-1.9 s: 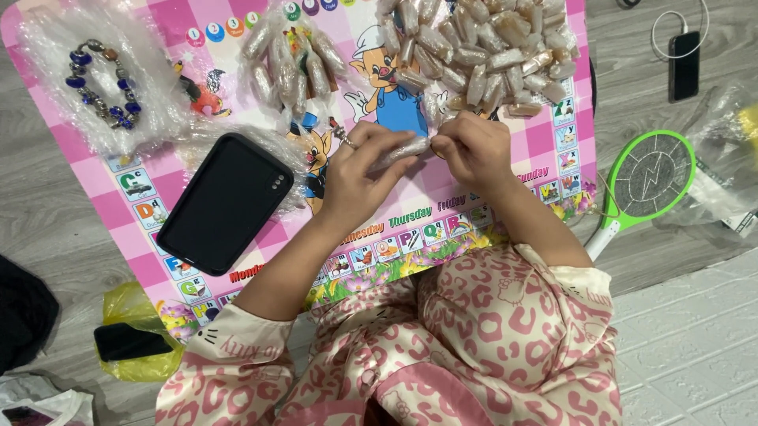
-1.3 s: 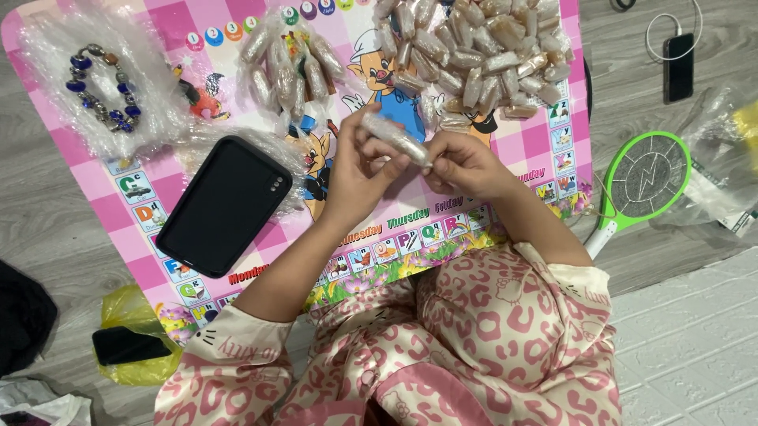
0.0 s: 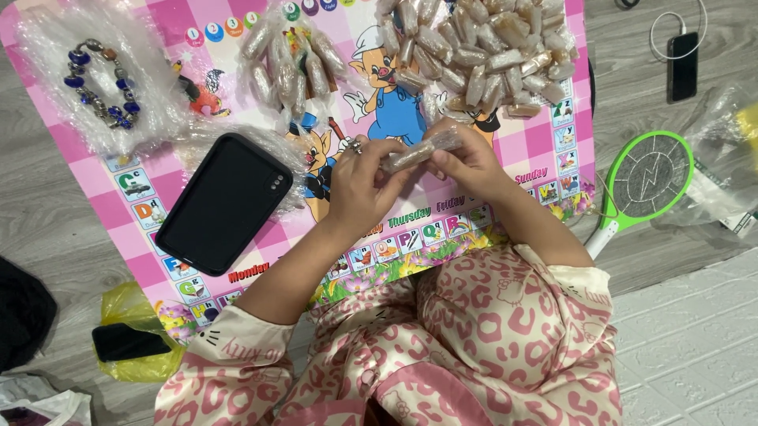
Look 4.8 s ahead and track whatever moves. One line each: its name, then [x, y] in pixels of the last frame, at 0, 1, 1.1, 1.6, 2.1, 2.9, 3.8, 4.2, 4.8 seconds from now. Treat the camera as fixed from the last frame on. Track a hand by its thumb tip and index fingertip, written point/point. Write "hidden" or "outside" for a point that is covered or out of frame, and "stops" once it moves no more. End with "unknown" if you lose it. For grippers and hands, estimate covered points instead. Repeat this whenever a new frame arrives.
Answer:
wrapped brown candy: [415, 154] [428, 150] [423, 152] [424, 178] [418, 163] [421, 177] [381, 152] [363, 136] [336, 112]
left hand: [411, 166]/[402, 149] [411, 166]/[424, 159] [412, 168]/[424, 159] [413, 168]/[413, 204] [419, 183]/[410, 175] [410, 168]/[413, 189] [399, 167]/[391, 152] [293, 157]/[285, 127] [306, 218]/[280, 203]
right hand: [439, 153]/[419, 146] [468, 127]/[427, 159] [438, 137]/[437, 161] [426, 189]/[439, 164] [440, 170]/[447, 165] [427, 184]/[449, 170] [538, 160]/[501, 150] [515, 158]/[510, 152] [566, 145]/[563, 151]

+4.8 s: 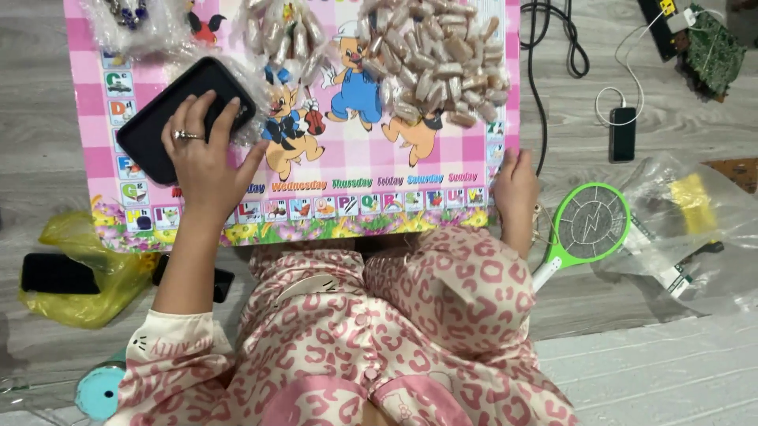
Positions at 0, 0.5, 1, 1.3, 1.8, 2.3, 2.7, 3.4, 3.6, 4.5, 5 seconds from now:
wrapped brown candy: hidden hidden hidden hidden hidden hidden [431, 96] [369, 110] [365, 113] [366, 114] [374, 120]
clear plastic wrapper: hidden hidden [171, 28] [267, 80] [376, 139] [361, 124] [360, 119] [357, 117] [356, 119] [354, 123] [354, 125]
left hand: [261, 135]/[240, 105] [231, 56]/[232, 50] outside [374, 117]/[378, 113] [373, 124]/[366, 90] [356, 109]/[368, 92] [353, 111]/[371, 89] [360, 124]/[373, 93] [360, 130]/[374, 96] [357, 110]/[369, 110] [364, 122]/[369, 109]
right hand: [512, 148]/[510, 160] [513, 145]/[511, 151] [513, 145]/[513, 148] [490, 137]/[493, 126] [383, 127]/[380, 120] [433, 93]/[435, 81] [408, 90]/[412, 86] [367, 131]/[371, 105] [377, 124]/[369, 109] [373, 114]/[368, 109] [380, 130]/[381, 104]

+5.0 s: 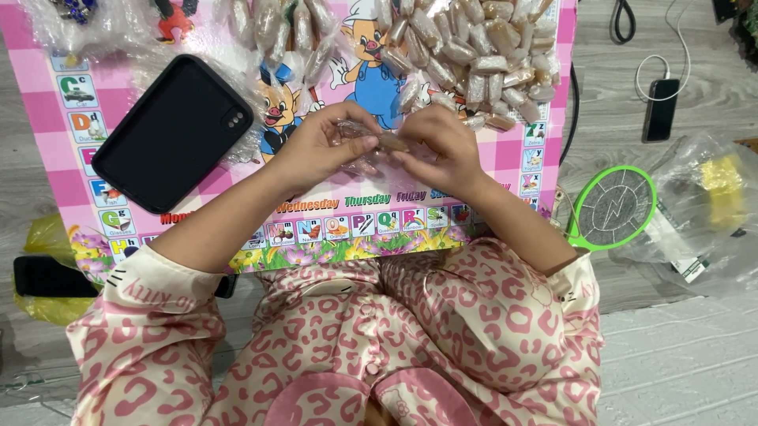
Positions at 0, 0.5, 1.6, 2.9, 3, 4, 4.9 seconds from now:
clear plastic wrapper: [365, 147] [367, 140] [376, 143] [380, 148] [381, 148] [382, 143] [371, 145]
left hand: [377, 143]/[382, 127] [375, 134]/[380, 109] [374, 131]/[385, 104] [367, 153]/[386, 136] [367, 152]/[386, 138] [371, 151]/[381, 136] [379, 164]/[386, 147]
right hand: [394, 150]/[397, 124] [396, 152]/[386, 145] [401, 143]/[400, 132] [414, 154]/[406, 150] [414, 153]/[408, 151] [430, 153]/[404, 151] [406, 146]/[405, 142]

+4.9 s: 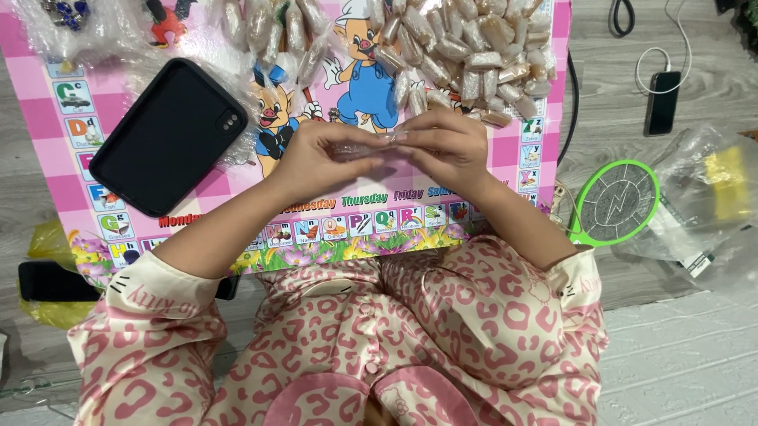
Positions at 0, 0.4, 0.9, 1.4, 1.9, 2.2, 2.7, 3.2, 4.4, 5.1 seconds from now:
wrapped brown candy: [370, 144] [367, 144] [372, 146] [367, 143] [381, 134] [384, 165] [374, 154] [378, 152] [378, 147] [376, 130]
clear plastic wrapper: [365, 146] [363, 145] [368, 147] [363, 145] [381, 134] [384, 165] [370, 154] [378, 152] [378, 147] [367, 126]
left hand: [374, 165]/[380, 147] [373, 153]/[384, 133] [373, 157]/[380, 141] [370, 155]/[377, 138] [361, 141]/[364, 127] [370, 164]/[378, 157] [380, 176]/[380, 140] [371, 165]/[378, 154] [370, 163]/[373, 147] [376, 163]/[358, 98]
right hand: [400, 146]/[399, 142] [395, 148]/[397, 145] [400, 148]/[402, 143] [400, 150]/[396, 144] [409, 153]/[405, 107] [389, 142]/[401, 146] [396, 167]/[401, 150] [404, 149]/[399, 164] [405, 136]/[400, 163] [406, 140]/[391, 150]

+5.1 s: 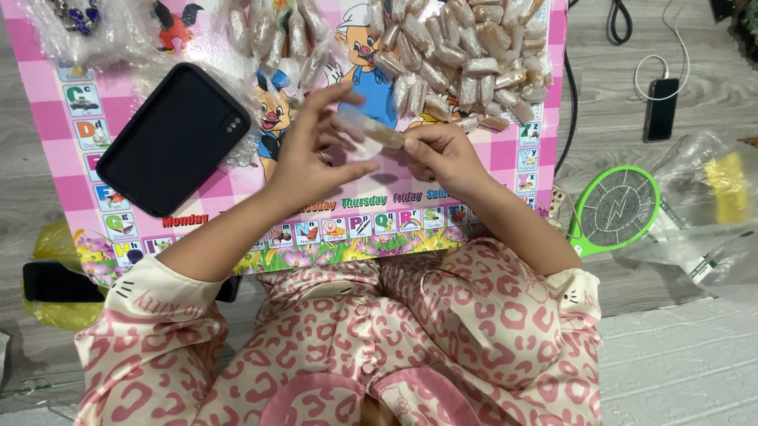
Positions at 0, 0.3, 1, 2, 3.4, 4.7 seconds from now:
wrapped brown candy: [379, 131] [361, 128] [398, 159] [396, 169] [385, 163] hidden
clear plastic wrapper: [370, 127] [352, 124] [394, 159] [394, 169] [385, 163] hidden
left hand: [379, 164]/[361, 99] [371, 142]/[376, 134] [376, 169]/[380, 149] [378, 169]/[380, 169] [383, 174]/[383, 154] [137, 98]/[135, 64]
right hand: [408, 141]/[393, 151] [400, 150]/[379, 156] [389, 185]/[372, 141] [408, 169]/[410, 168] [405, 149]/[406, 160] [398, 134]/[399, 130]

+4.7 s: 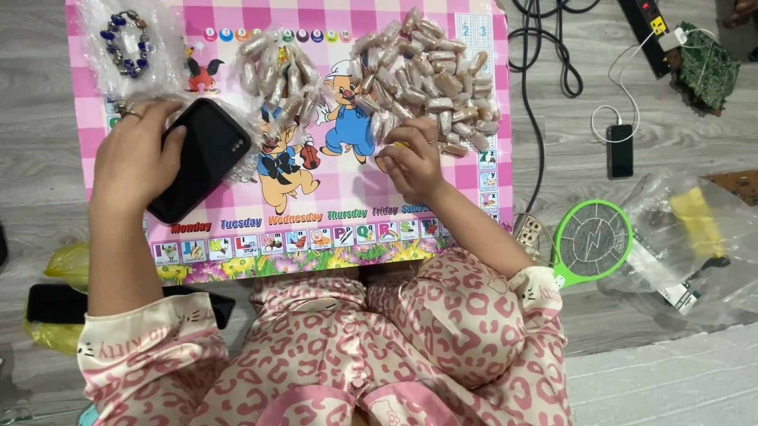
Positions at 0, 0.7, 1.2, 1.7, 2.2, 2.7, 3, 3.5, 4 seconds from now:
clear plastic wrapper: hidden [166, 116] [145, 107] [371, 181] [362, 157] [363, 163] [358, 164] stops
left hand: [171, 131]/[172, 106] [163, 123]/[158, 121] [139, 113]/[134, 106] [350, 174]/[353, 171] [332, 163]/[341, 146] [336, 163]/[350, 169] [333, 157]/[340, 161] [335, 156]/[345, 158] [335, 159]/[351, 146]
right hand: [382, 158]/[383, 155] [390, 157]/[391, 155] [389, 157]/[389, 155] [366, 202]/[389, 152] [470, 113]/[469, 94] [410, 134]/[415, 127] [395, 154]/[394, 147] [415, 157]/[401, 130] [460, 130]/[448, 134]

